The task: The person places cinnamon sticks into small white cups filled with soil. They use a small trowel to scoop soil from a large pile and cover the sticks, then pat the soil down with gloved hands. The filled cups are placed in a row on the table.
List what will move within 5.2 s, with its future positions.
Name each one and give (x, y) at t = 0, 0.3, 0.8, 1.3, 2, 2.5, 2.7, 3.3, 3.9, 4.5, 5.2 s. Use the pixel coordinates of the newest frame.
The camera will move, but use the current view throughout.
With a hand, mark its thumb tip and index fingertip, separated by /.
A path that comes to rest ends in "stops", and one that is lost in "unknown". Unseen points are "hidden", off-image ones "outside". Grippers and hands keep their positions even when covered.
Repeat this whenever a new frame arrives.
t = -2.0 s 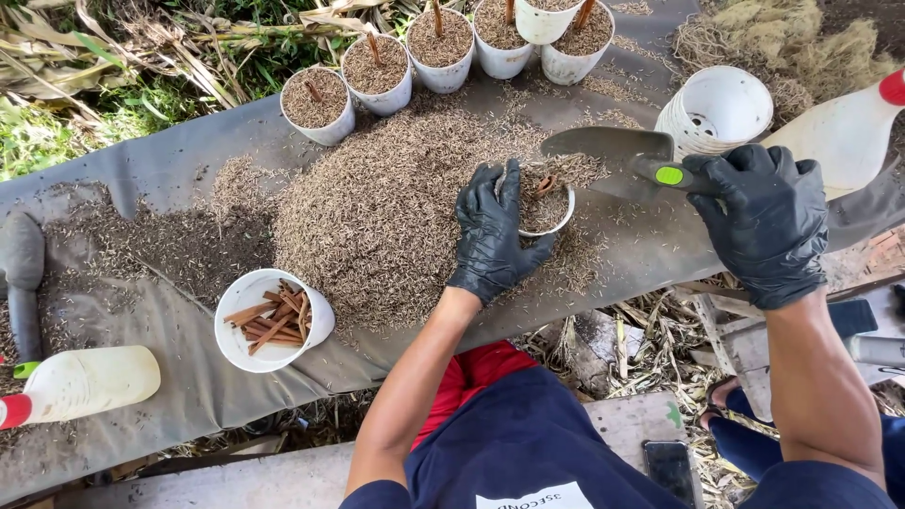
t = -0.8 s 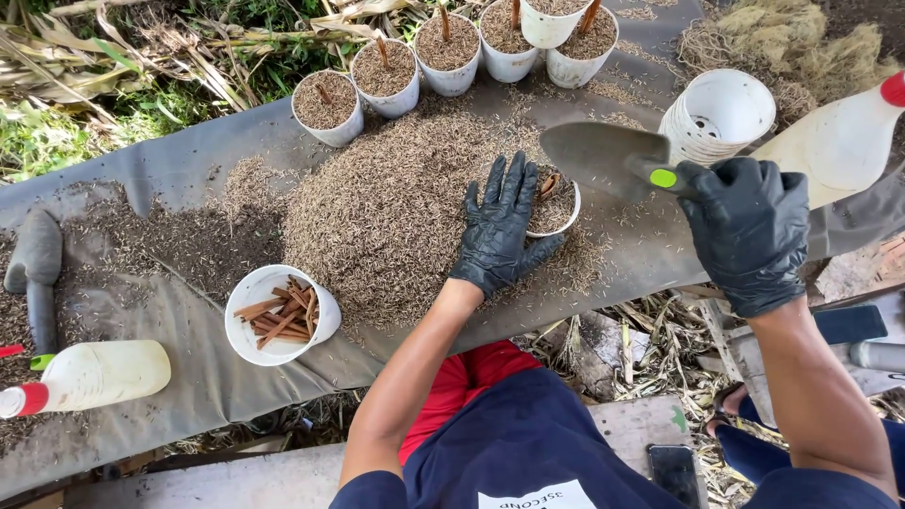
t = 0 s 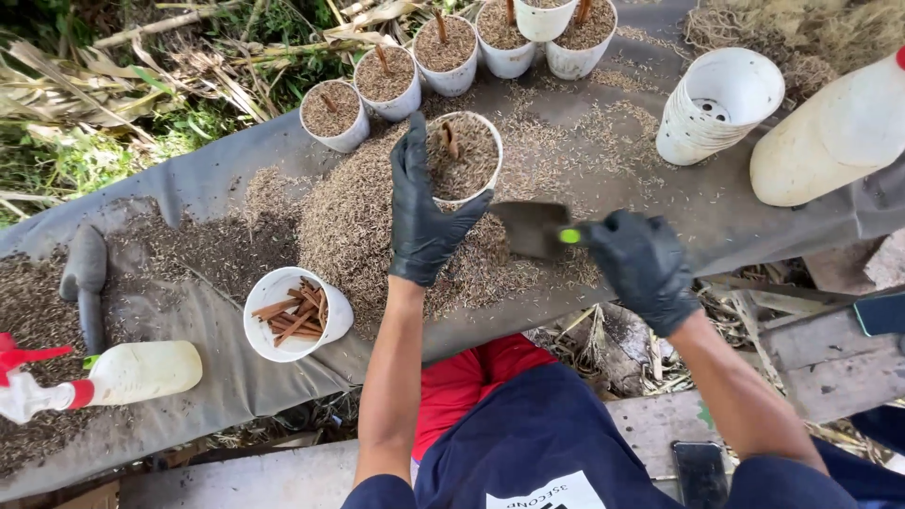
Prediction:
dark trowel with green-spotted handle: (547, 232) (572, 215) (641, 178) (636, 172) (626, 166) (629, 162) (621, 174) (610, 181) (622, 213) (618, 229) (607, 182)
white cup with soil and cinnamon stick: (458, 160) (447, 173) (533, 194) stops
left hand: (493, 191)/(417, 114) (482, 201)/(409, 130) (561, 222)/(508, 157) (556, 223)/(504, 159) (561, 225)/(515, 155) (555, 226)/(510, 158) (556, 225)/(513, 161) (559, 229)/(518, 144) (557, 231)/(525, 148) (552, 239)/(544, 154) (557, 245)/(520, 166)
right hand: (590, 241)/(595, 239) (613, 240)/(614, 230) (686, 208)/(693, 178) (674, 195)/(701, 181) (678, 174)/(691, 172) (689, 167)/(692, 165) (670, 196)/(680, 167) (661, 205)/(666, 173) (677, 235)/(690, 205) (678, 244)/(693, 227) (653, 210)/(669, 177)

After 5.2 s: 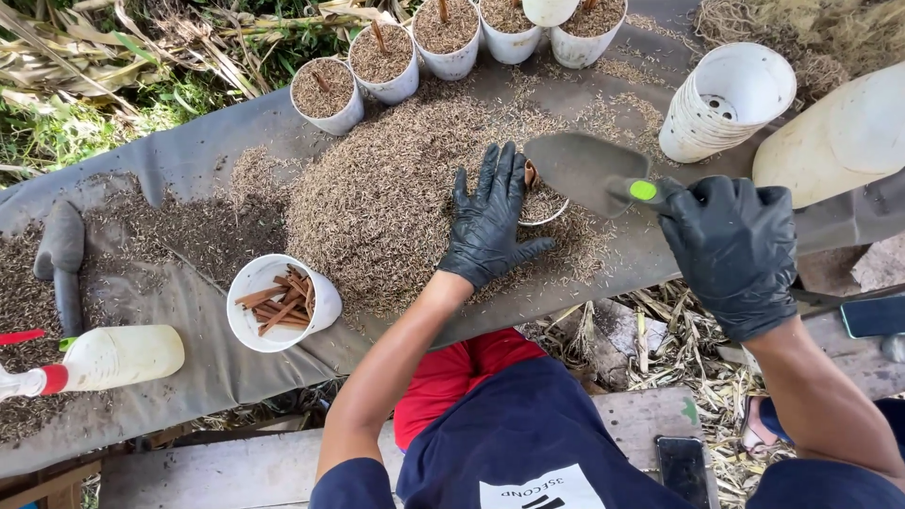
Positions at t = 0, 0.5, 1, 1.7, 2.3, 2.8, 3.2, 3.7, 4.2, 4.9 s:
dark trowel with green-spotted handle: (611, 180) (615, 183) (623, 180) (616, 179) (607, 190) (628, 197) (612, 205) (619, 188) (618, 204) (611, 209)
left hand: (555, 242)/(521, 158) (553, 235)/(522, 156) (553, 231)/(524, 153) (556, 234)/(524, 150) (550, 233)/(534, 156) (570, 218)/(510, 146) (557, 223)/(537, 154) (558, 221)/(524, 148) (564, 220)/(491, 148) (552, 225)/(523, 147)
right hand: (657, 211)/(675, 177) (660, 214)/(680, 193) (668, 217)/(688, 206) (669, 221)/(674, 203) (649, 231)/(649, 187) (659, 249)/(645, 198) (643, 254)/(641, 211) (649, 238)/(625, 199) (644, 258)/(629, 209) (634, 253)/(638, 236)

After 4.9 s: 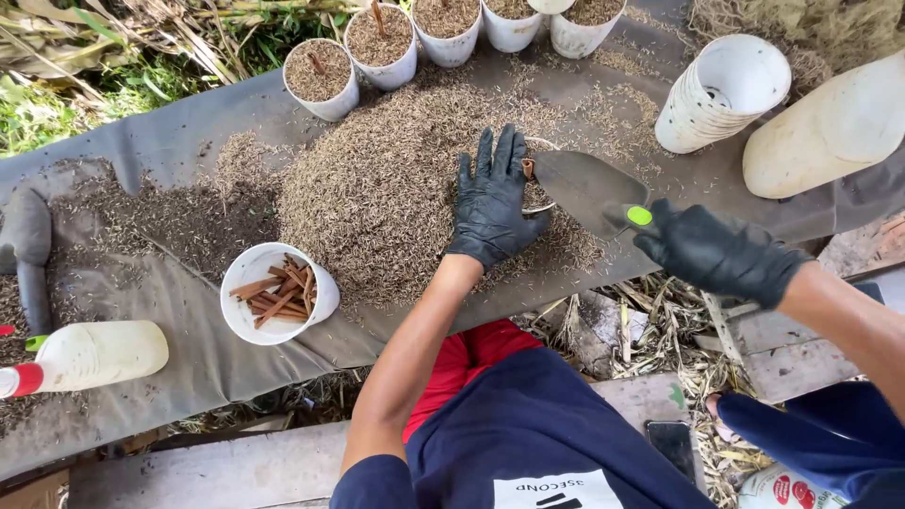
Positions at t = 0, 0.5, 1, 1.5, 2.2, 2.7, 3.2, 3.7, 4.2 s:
dark trowel with green-spotted handle: (611, 198) (612, 183) (607, 187) (632, 198) (616, 209) (612, 196) (612, 189) (648, 162) (635, 173)
white cup with soil and cinnamon stick: (529, 175) (533, 182) (534, 182) (537, 182) (534, 184) (539, 187) stops
left hand: (551, 214)/(524, 136) (570, 211)/(515, 131) (552, 221)/(532, 143) (562, 216)/(520, 139) (554, 220)/(524, 146) (564, 221)/(531, 148) (562, 220)/(530, 148) (564, 215)/(507, 150) (555, 221)/(495, 155)
right hand: (634, 242)/(636, 225) (640, 227)/(626, 182) (620, 234)/(628, 200) (651, 250)/(644, 205) (645, 263)/(622, 229) (639, 241)/(626, 194) (639, 231)/(639, 193) (659, 206)/(649, 176) (639, 206)/(642, 181)

